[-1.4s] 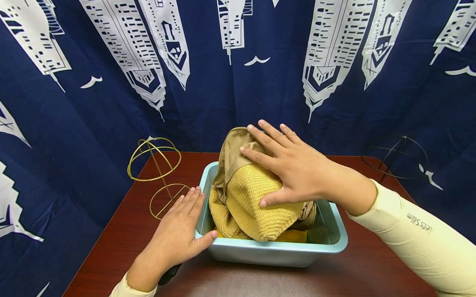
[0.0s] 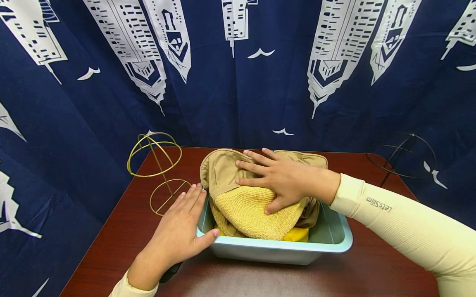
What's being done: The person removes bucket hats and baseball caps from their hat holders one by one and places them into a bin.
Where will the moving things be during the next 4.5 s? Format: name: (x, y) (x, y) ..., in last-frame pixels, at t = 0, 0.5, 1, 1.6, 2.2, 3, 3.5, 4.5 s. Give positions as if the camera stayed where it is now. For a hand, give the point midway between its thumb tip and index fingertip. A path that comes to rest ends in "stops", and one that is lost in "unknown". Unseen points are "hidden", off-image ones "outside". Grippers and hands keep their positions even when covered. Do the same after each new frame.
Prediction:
khaki fabric bucket hat: (257, 171) (257, 177) (258, 175) (253, 176) (253, 177) (252, 184) (254, 188) (258, 194)
yellow woven bucket hat: (257, 214) (257, 218) (258, 215) (261, 214) (262, 216) (258, 219) (256, 220) (253, 223)
right hand: (255, 198) (254, 206) (254, 199) (229, 191) (227, 200) (228, 205) unknown

